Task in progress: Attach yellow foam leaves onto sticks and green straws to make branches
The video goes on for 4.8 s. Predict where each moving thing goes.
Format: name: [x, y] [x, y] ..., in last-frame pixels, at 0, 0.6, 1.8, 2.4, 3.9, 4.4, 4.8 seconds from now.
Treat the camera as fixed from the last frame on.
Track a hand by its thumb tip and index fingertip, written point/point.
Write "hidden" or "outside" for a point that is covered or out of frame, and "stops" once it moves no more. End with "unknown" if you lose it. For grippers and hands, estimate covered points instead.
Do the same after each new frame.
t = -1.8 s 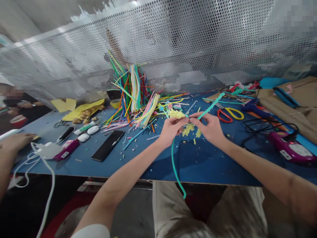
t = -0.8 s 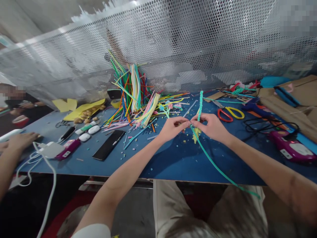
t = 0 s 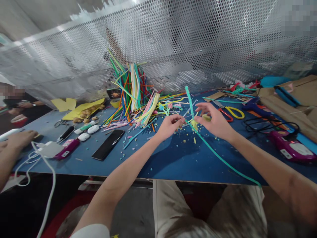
green pipe-cleaner branch with yellow leaves: [193, 122] [183, 110] [196, 122] [201, 134] [187, 118] [184, 111] [188, 110]
left hand: [185, 120]/[184, 123] [175, 111]/[174, 112] [184, 122]/[185, 122] [188, 133]/[191, 133] [180, 115]/[182, 119] [175, 111]/[176, 113] [178, 113]/[179, 114]
right hand: [197, 118]/[196, 108] [192, 126]/[186, 116] [191, 124]/[190, 125] [201, 125]/[201, 124] [193, 128]/[184, 126] [195, 126]/[184, 122] [193, 122]/[187, 116]

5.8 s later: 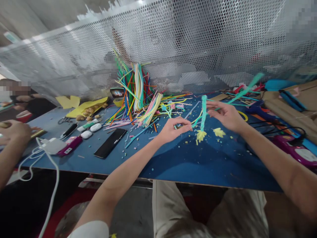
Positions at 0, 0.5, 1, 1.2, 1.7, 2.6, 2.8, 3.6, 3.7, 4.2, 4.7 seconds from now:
green pipe-cleaner branch with yellow leaves: [202, 126] [198, 126] [199, 133] [199, 133] [197, 131] [197, 130] [197, 130] [189, 121] [191, 120] [188, 113] [192, 125]
left hand: [192, 128]/[192, 130] [187, 127]/[189, 126] [190, 131]/[194, 130] [189, 130]/[194, 130] [187, 128]/[192, 128] [193, 134]/[192, 131] [194, 134]/[193, 131] [183, 119]/[184, 120] [183, 117]/[184, 120] [179, 113]/[179, 116] [184, 124]/[184, 127]
right hand: [209, 112]/[205, 107] [211, 108]/[211, 105] [196, 135]/[194, 134] [196, 134]/[195, 134] [194, 132]/[194, 130] unknown

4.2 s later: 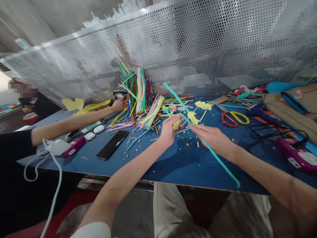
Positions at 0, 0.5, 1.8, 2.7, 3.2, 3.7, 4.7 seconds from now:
green pipe-cleaner branch with yellow leaves: [189, 116] [193, 128] [191, 122] [184, 114] [189, 116] [191, 117] [195, 124]
left hand: [180, 116]/[180, 119] [185, 127]/[185, 129] [186, 125]/[187, 126] [176, 112]/[176, 115] [180, 116]/[180, 120] [182, 118]/[180, 121] [186, 126]/[187, 126]
right hand: [199, 136]/[187, 128] [209, 129]/[195, 119] [205, 128]/[196, 124] [197, 138]/[188, 134] [199, 129]/[193, 127] [196, 135]/[191, 135] [201, 131]/[196, 130]

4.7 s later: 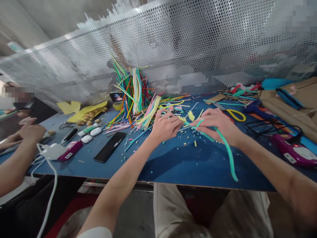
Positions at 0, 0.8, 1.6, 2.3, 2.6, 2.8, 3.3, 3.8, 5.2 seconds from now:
green pipe-cleaner branch with yellow leaves: [191, 123] [185, 117] [183, 116] [171, 104] [172, 105] [180, 109] [184, 114] [184, 113] [202, 137]
left hand: [182, 126]/[184, 126] [174, 115]/[176, 118] [174, 115]/[173, 122] [164, 109]/[165, 112] [169, 111]/[168, 109] [176, 115]/[176, 114] [180, 118]/[180, 117] [179, 116]/[179, 115] [194, 140]/[198, 138]
right hand: [197, 130]/[192, 129] [184, 143]/[177, 128] [188, 139]/[180, 134] [206, 121]/[196, 111] [209, 118]/[205, 118] [197, 127]/[188, 118] [186, 133]/[182, 116] [185, 132]/[182, 117] [201, 129]/[202, 129]

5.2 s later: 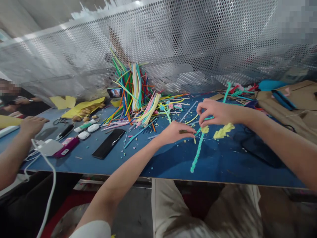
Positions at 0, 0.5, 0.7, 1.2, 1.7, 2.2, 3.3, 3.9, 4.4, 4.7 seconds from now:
green pipe-cleaner branch with yellow leaves: [202, 134] [196, 126] [191, 121] [185, 113] [190, 114] [198, 128] [189, 115] [191, 114] [193, 113] [193, 114]
left hand: [195, 137]/[198, 135] [191, 130]/[195, 129] [188, 126]/[192, 125] [183, 117]/[184, 120] [184, 115]/[183, 116] [192, 132]/[192, 134] [184, 120]/[185, 118] [184, 118]/[185, 115] [188, 120]/[188, 119] [190, 120]/[190, 120]
right hand: [202, 126]/[203, 127] [200, 119]/[200, 124] [200, 121]/[200, 123] [199, 126]/[195, 126] [196, 122]/[196, 127] [200, 120]/[199, 123] [204, 130]/[196, 131] [189, 119]/[185, 116] [192, 117]/[189, 118] [193, 118]/[190, 117]

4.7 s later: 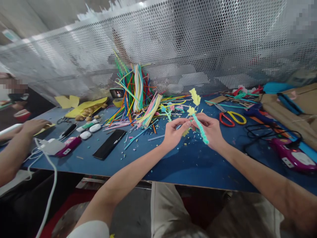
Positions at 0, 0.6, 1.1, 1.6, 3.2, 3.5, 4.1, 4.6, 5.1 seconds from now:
green pipe-cleaner branch with yellow leaves: [195, 118] [192, 119] [196, 124] [192, 119] [188, 115] [196, 128] [196, 129] [190, 125] [183, 116]
left hand: [191, 124]/[191, 123] [189, 123]/[189, 124] [191, 129]/[191, 130] [189, 125]/[189, 122] [182, 117]/[181, 117] [189, 130]/[189, 131] [190, 136]/[194, 136] [184, 127]/[187, 125] [180, 119]/[180, 120]
right hand: [194, 122]/[191, 121] [192, 124]/[192, 122] [196, 125]/[195, 113] [194, 122]/[196, 120] [200, 120]/[198, 107] [203, 121]/[201, 121] [199, 117]/[202, 115] [197, 128]/[200, 130] [200, 130]/[202, 132]

